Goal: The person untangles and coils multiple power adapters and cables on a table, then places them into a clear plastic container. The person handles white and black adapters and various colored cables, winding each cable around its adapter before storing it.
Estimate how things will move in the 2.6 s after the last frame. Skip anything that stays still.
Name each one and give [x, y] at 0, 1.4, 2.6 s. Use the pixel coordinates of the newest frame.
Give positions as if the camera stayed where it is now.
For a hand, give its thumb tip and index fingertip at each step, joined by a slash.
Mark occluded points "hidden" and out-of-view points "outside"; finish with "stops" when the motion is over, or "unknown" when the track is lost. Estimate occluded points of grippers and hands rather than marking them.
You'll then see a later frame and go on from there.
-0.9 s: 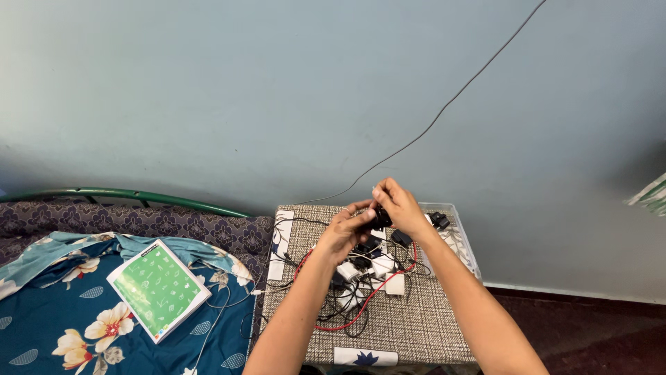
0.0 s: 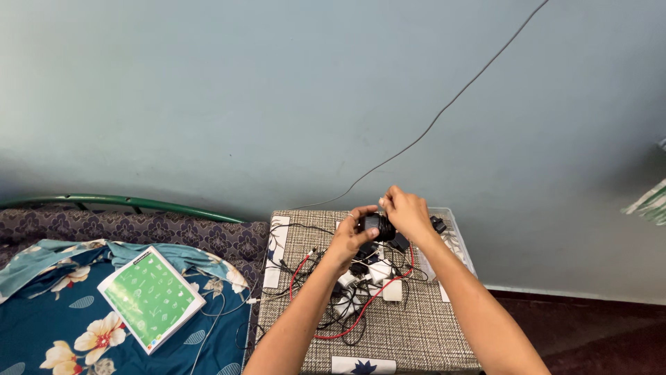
black power adapter with coiled cable: [378, 225] [448, 234] [436, 246]
left hand: [379, 232]/[376, 208] [442, 239]/[433, 223] [439, 257]/[429, 244]
right hand: [381, 199]/[389, 199] [462, 235]/[452, 228] [437, 253]/[433, 240]

